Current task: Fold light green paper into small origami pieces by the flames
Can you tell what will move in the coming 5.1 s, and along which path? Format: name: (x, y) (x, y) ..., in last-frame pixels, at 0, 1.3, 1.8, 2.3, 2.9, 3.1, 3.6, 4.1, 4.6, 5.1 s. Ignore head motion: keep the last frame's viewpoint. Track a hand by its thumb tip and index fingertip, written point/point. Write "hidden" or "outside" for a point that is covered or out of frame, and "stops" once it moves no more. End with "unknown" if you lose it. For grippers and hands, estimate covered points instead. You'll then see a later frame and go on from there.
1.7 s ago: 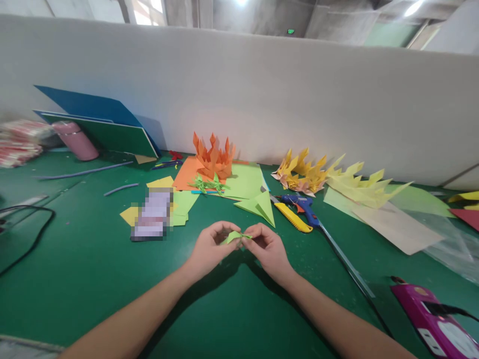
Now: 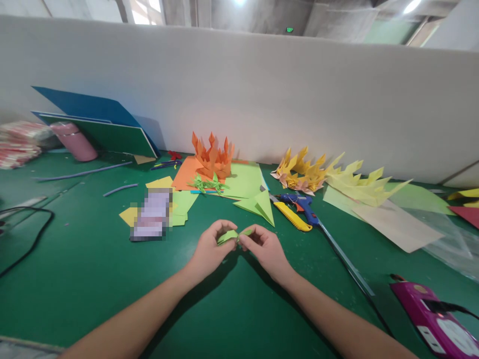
left hand: (239, 241)/(235, 230) (239, 236)/(224, 220) (240, 229)/(232, 224) (240, 229)/(234, 230) (239, 233)/(230, 223) (239, 232)/(230, 225) (240, 233)/(232, 226) (237, 230)/(228, 222) (240, 232)/(227, 224) (238, 230)/(222, 220)
right hand: (239, 236)/(242, 241) (244, 240)/(242, 238) (243, 239)/(243, 238) (241, 245)/(237, 243) (237, 237)/(238, 242) (237, 237)/(241, 242) (235, 241)/(239, 242) (235, 240)/(242, 247) (234, 245)/(241, 248) (230, 246)/(239, 253)

